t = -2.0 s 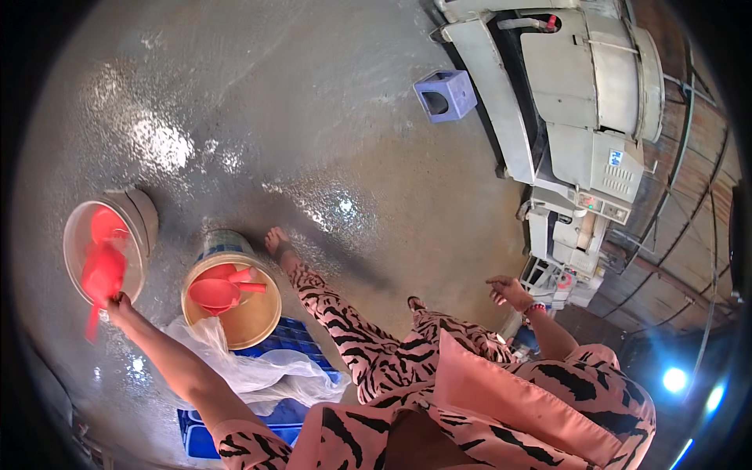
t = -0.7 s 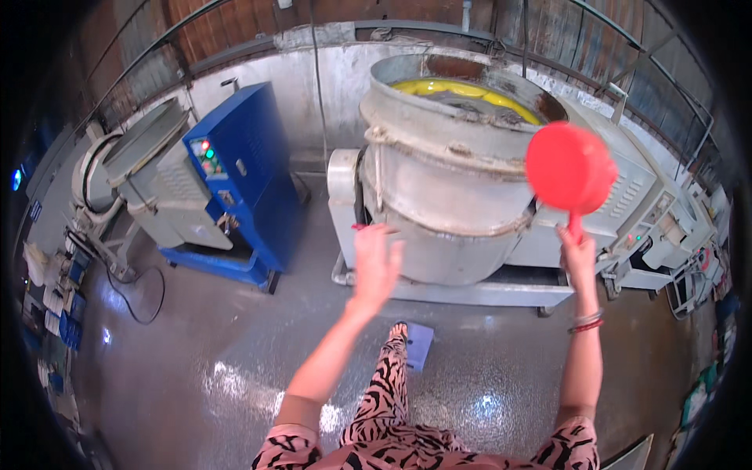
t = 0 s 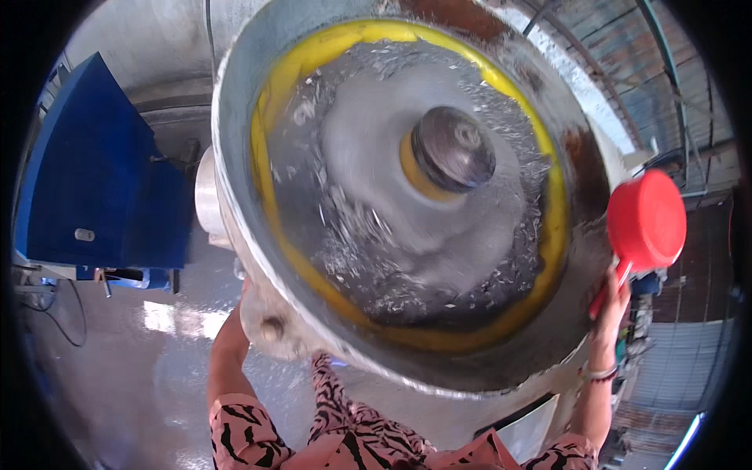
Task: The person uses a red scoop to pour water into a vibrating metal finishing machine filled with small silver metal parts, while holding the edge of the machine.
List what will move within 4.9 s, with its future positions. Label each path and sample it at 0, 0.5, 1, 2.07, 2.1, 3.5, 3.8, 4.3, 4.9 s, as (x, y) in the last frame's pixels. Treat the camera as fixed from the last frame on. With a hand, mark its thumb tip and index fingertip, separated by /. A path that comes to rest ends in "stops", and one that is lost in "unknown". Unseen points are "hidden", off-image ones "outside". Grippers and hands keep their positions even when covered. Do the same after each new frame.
red plastic scoop: (645, 223) (668, 250) (664, 251) (638, 229) (639, 228) (626, 211) (624, 200) (660, 245) (652, 235)
left hand: (269, 280)/(264, 277) (287, 288)/(287, 288) (285, 292)/(282, 290) (293, 118)/(218, 89) (293, 116)/(223, 85) (271, 140)/(247, 113) (233, 137)/(218, 129) (218, 130)/(207, 115) (222, 129)/(200, 83)
right hand: (615, 268)/(610, 278) (634, 284)/(626, 297) (628, 278)/(625, 287) (597, 252)/(603, 246) (599, 256)/(603, 247) (588, 253)/(604, 235) (587, 264)/(605, 248) (608, 276)/(618, 270) (602, 273)/(612, 266)

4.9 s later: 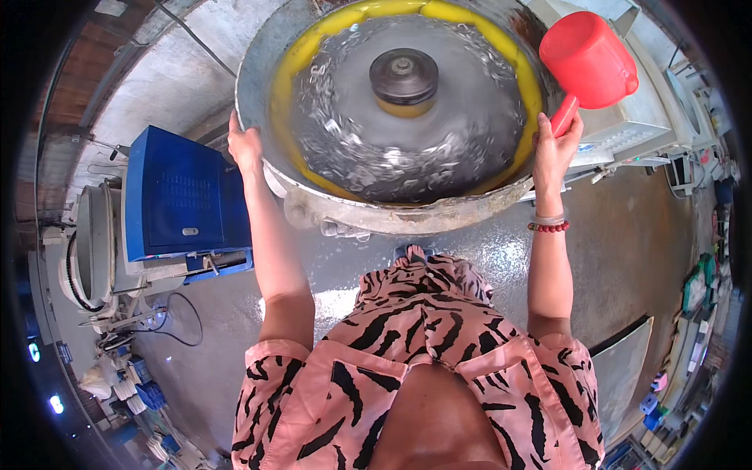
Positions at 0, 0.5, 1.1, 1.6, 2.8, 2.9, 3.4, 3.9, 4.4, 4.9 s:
red plastic scoop: (586, 63) (601, 73) (599, 69) (597, 68) (578, 57) (578, 57) (596, 64) (597, 65) (599, 66) (581, 54)
left hand: (254, 128)/(234, 113) (251, 128)/(245, 121) (254, 129)/(246, 122) (253, 129)/(247, 123) (249, 131)/(235, 114) (249, 131)/(236, 114) (255, 127)/(244, 115) (255, 127)/(247, 112) (252, 124)/(246, 113) (255, 125)/(252, 117)
right hand: (543, 115)/(564, 109) (547, 113)/(571, 110) (546, 114)/(571, 111) (548, 113)/(572, 109) (541, 109)/(561, 103) (543, 110)/(562, 104) (544, 112)/(559, 118) (544, 112)/(559, 120) (544, 113)/(558, 122) (562, 109)/(557, 116)

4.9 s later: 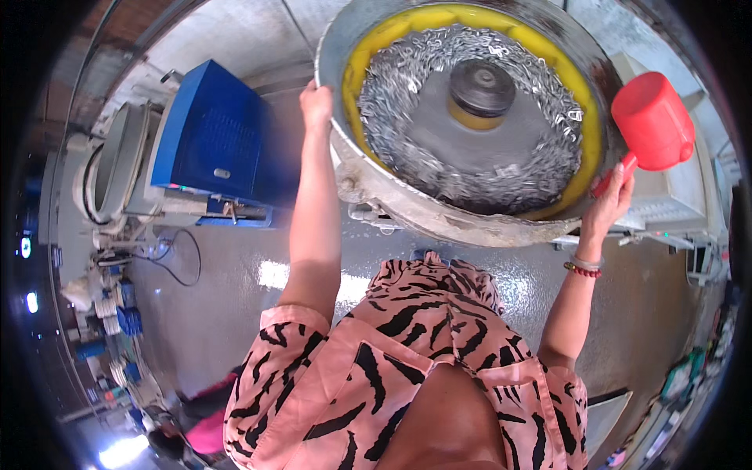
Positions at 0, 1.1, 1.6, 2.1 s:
red plastic scoop: (652, 122) (637, 111) stops
right hand: (623, 166)/(616, 171) (611, 166)/(623, 164) (601, 161)/(618, 157) (601, 163)/(617, 154)

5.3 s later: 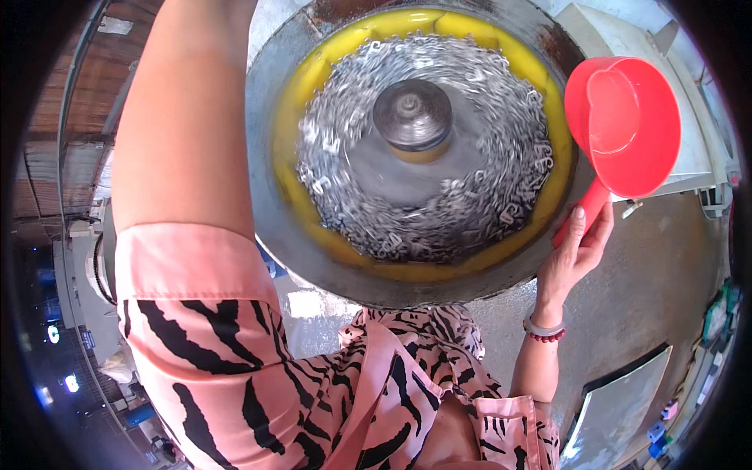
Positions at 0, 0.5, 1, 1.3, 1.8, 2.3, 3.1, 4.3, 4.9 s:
red plastic scoop: (622, 129) (623, 126) (614, 117) (537, 99) (408, 16) (420, 16) (467, 5) (417, 20) (424, 18)
right hand: (583, 207)/(602, 194) (580, 204)/(603, 191) (573, 190)/(601, 175) (555, 164)/(556, 138) (430, 33)/(435, 29) (438, 27)/(443, 22) (537, 15)/(502, 1) (453, 42)/(450, 34) (443, 23)/(452, 20)

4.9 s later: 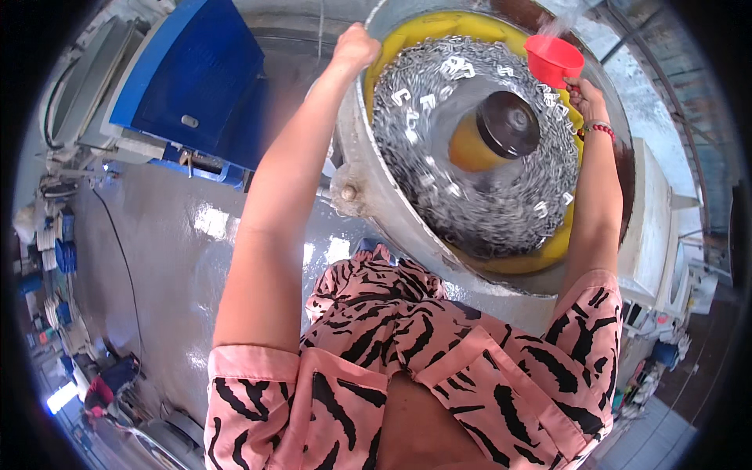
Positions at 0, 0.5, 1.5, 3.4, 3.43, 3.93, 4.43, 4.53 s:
right hand: (563, 76)/(571, 81) (559, 74)/(564, 78) (571, 83)/(569, 92) (556, 67)/(556, 70) (557, 68)/(557, 71) (571, 86)/(569, 74) (559, 73)/(560, 76) (556, 72)/(556, 73)

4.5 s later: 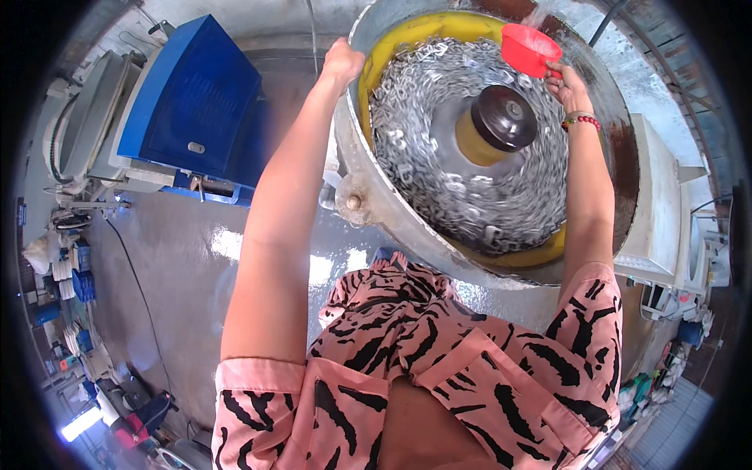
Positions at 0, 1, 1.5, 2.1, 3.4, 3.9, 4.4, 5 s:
red plastic scoop: (530, 51) (593, 126) (551, 60) (529, 40) (540, 45) (564, 45) (534, 39) (574, 56)
right hand: (545, 59)/(545, 61) (609, 161)/(613, 142) (568, 73)/(571, 80) (544, 52)/(545, 58) (552, 58)/(553, 60) (580, 81)/(578, 67) (549, 47)/(550, 48) (585, 79)/(584, 79)

